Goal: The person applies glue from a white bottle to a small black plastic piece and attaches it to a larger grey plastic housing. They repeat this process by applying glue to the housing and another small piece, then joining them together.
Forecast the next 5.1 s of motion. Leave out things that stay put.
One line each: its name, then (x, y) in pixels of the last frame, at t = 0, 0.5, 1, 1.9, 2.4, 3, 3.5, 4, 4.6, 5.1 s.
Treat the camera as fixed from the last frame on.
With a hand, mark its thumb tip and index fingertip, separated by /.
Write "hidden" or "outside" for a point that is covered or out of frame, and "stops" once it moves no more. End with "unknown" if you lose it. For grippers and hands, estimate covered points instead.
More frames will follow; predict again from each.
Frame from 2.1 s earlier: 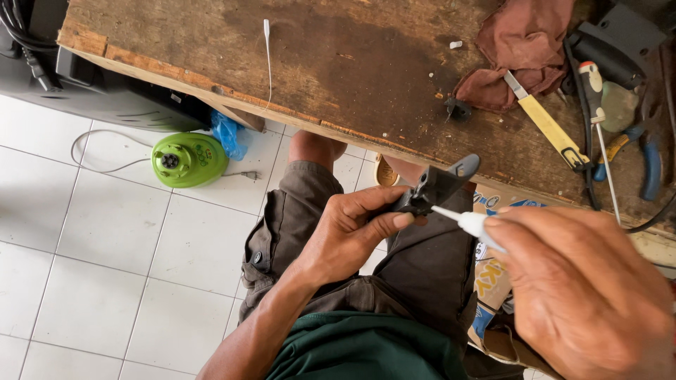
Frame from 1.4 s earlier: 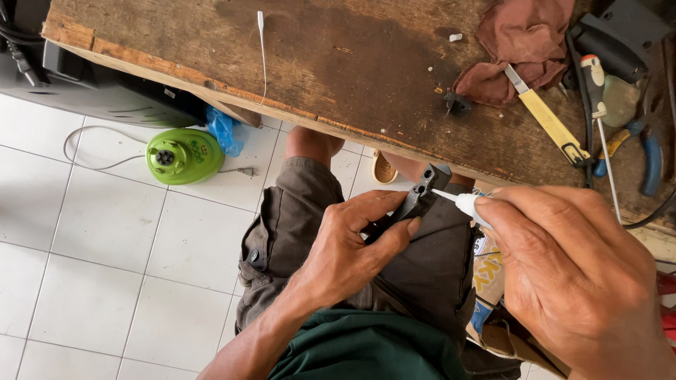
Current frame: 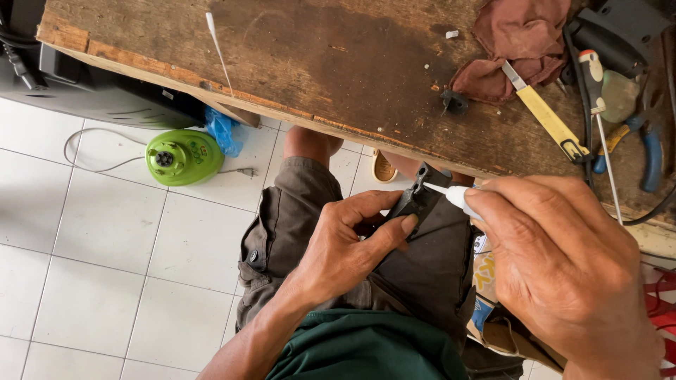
white glue bottle: (463, 198) (452, 204) (450, 205) (473, 192) (466, 188) (493, 194) (578, 145) (521, 133) (477, 143) (473, 145)
large dark grey plastic housing: (410, 206) (406, 204) (398, 196) (401, 198) (406, 208) (403, 219) (384, 209) (378, 202) (375, 205) (373, 207)
left hand: (412, 219)/(420, 213) (410, 219)/(412, 203) (409, 216)/(410, 197) (407, 218)/(405, 196) (407, 221)/(408, 211) (393, 217)/(409, 209) (375, 215)/(388, 208) (374, 210)/(380, 199) (368, 212)/(378, 202) (366, 214)/(376, 203)
right hand: (489, 199)/(471, 191) (473, 211)/(461, 201) (477, 208)/(459, 203) (495, 197)/(482, 185) (490, 189)/(481, 182) (495, 193)/(502, 183) (560, 150)/(582, 129) (511, 136)/(520, 117) (476, 139)/(482, 128) (473, 142)/(477, 131)

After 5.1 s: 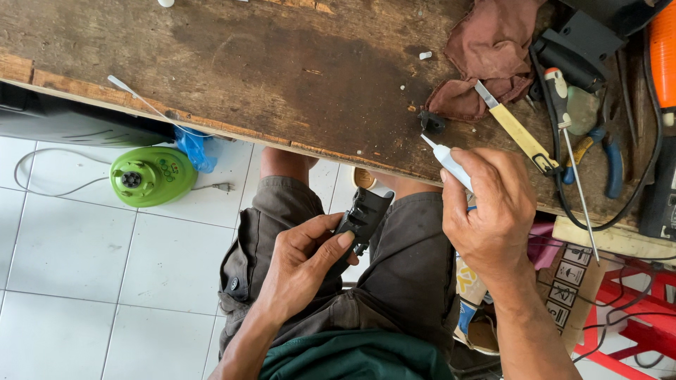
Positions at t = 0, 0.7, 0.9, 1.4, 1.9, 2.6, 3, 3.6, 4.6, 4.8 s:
white glue bottle: (452, 165) (456, 167) (456, 163) (459, 166) (471, 139) (512, 125) (539, 151) (543, 196) (512, 222) (511, 219)
large dark grey plastic housing: (356, 227) (356, 227) (356, 227) (356, 228) (354, 227) (320, 79) (320, 70) stops
small black plastic piece: (431, 121) (431, 121) (431, 121) (431, 121) (431, 121) (431, 121) (426, 132) (419, 148) (432, 184) (431, 185)
left hand: (349, 236)/(359, 223) (349, 237)/(359, 227) (350, 238)/(360, 228) (349, 238)/(360, 228) (346, 239)/(357, 227) (302, 41)/(305, 50) (452, 147)/(456, 146) (412, 145)/(421, 129) (429, 175)/(433, 164) (430, 176)/(434, 165)
right hand: (452, 161)/(455, 152) (456, 160)/(458, 153) (455, 158)/(459, 149) (460, 158)/(463, 152) (471, 140)/(471, 127) (503, 142)/(515, 111) (531, 167)/(547, 139) (530, 210)/(556, 178) (507, 223)/(516, 207) (508, 219)/(516, 205)

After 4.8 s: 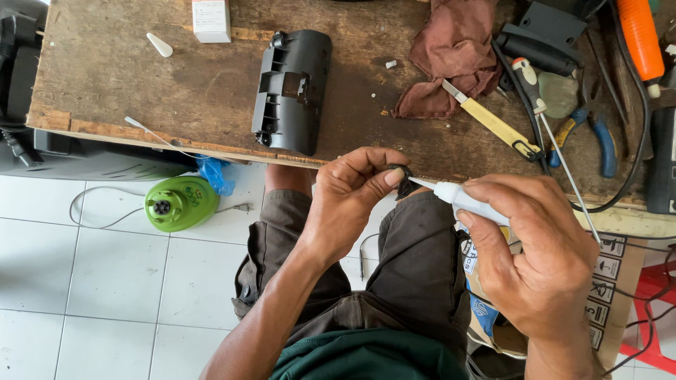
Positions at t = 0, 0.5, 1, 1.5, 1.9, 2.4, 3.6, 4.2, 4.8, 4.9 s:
white glue bottle: (468, 202) (466, 205) (472, 208) (462, 218) (458, 212) (471, 208) (491, 209) (479, 207) (453, 60) (428, 22)
small black plastic piece: (404, 180) (402, 180) (404, 178) (404, 176) (402, 177) (402, 178) (416, 165) (418, 167) (374, 145) (367, 143)
left hand: (401, 173)/(406, 162) (399, 172)/(403, 162) (400, 170)/(404, 160) (397, 167)/(402, 157) (395, 169)/(399, 159) (395, 169)/(399, 159) (411, 157)/(416, 147) (413, 156)/(417, 150) (373, 134)/(373, 127) (365, 131)/(371, 123)
right hand: (466, 202)/(470, 188) (464, 204)/(466, 193) (471, 211)/(474, 199) (463, 222)/(465, 208) (457, 215)/(459, 204) (474, 210)/(473, 199) (482, 212)/(493, 200) (471, 213)/(478, 199) (423, 69)/(441, 48) (411, 35)/(420, 14)

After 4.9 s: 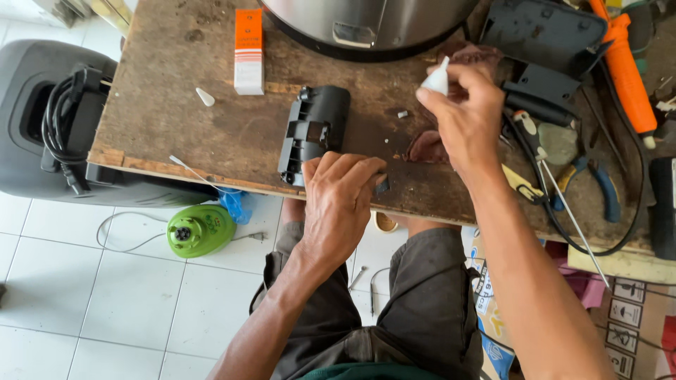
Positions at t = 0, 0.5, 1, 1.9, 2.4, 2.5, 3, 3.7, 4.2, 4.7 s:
white glue bottle: (436, 81) (417, 70) stops
large dark grey plastic housing: (316, 132) (316, 132) (316, 132) (327, 143) (361, 186) (361, 185) (363, 184) (362, 186) (367, 188) (371, 192)
small black plastic piece: (381, 185) (369, 183) (388, 190) (444, 190) (438, 181) (430, 181) (424, 184) (417, 198) (429, 195) (416, 196)
left hand: (380, 174)/(385, 167) (357, 182)/(364, 147) (381, 188)/(382, 158) (337, 145)/(331, 143) (366, 212)/(375, 200) (370, 210)/(378, 199) (376, 208)/(381, 193) (373, 211)/(384, 192) (377, 212)/(387, 192) (380, 212)/(386, 190)
right hand: (420, 91)/(429, 74) (437, 96)/(440, 73) (389, 194)/(386, 185) (452, 192)/(454, 183) (444, 182)/(455, 175) (436, 182)/(446, 178) (425, 187)/(443, 173) (421, 200)/(432, 190) (424, 197)/(440, 190) (422, 197)/(424, 188)

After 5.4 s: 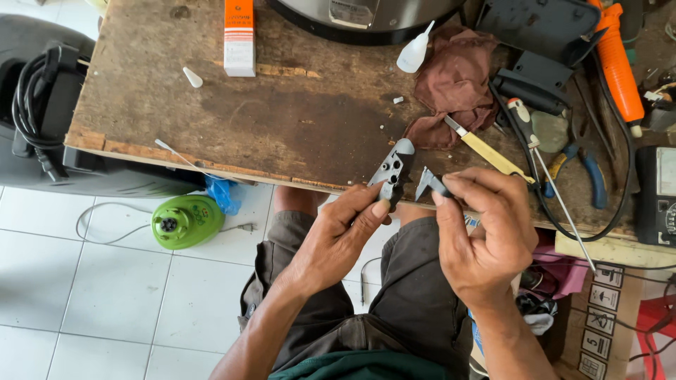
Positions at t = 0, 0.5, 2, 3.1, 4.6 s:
large dark grey plastic housing: (384, 182) (386, 184) (382, 187) (380, 191) (396, 240)
small black plastic piece: (430, 185) (427, 190) (426, 190) (413, 191) (387, 266)
left hand: (385, 206)/(398, 192) (394, 217)/(399, 183) (400, 210)/(398, 177) (399, 203)/(384, 227) (374, 252)/(384, 229)
right hand: (439, 182)/(447, 178) (438, 189)/(445, 185) (430, 186)/(437, 183) (424, 192)/(423, 189) (391, 283)/(413, 250)

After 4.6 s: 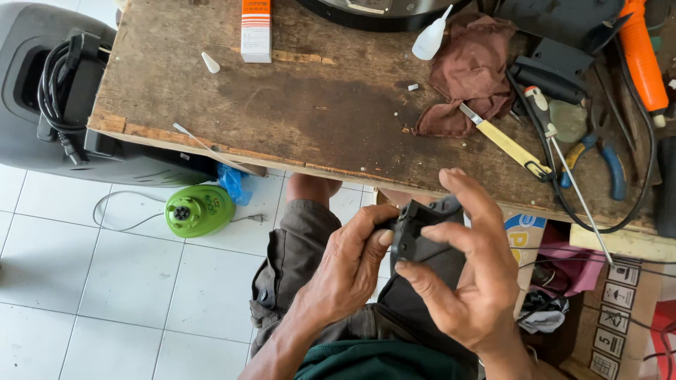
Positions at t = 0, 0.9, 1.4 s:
large dark grey plastic housing: (410, 224) (389, 210) (387, 204)
small black plastic piece: (401, 248) (427, 233) (430, 229)
left hand: (388, 235)/(398, 213) (417, 237)/(416, 198) (419, 234)/(416, 199)
right hand: (405, 264)/(428, 232) (429, 251)/(439, 233) (432, 245)/(443, 227)

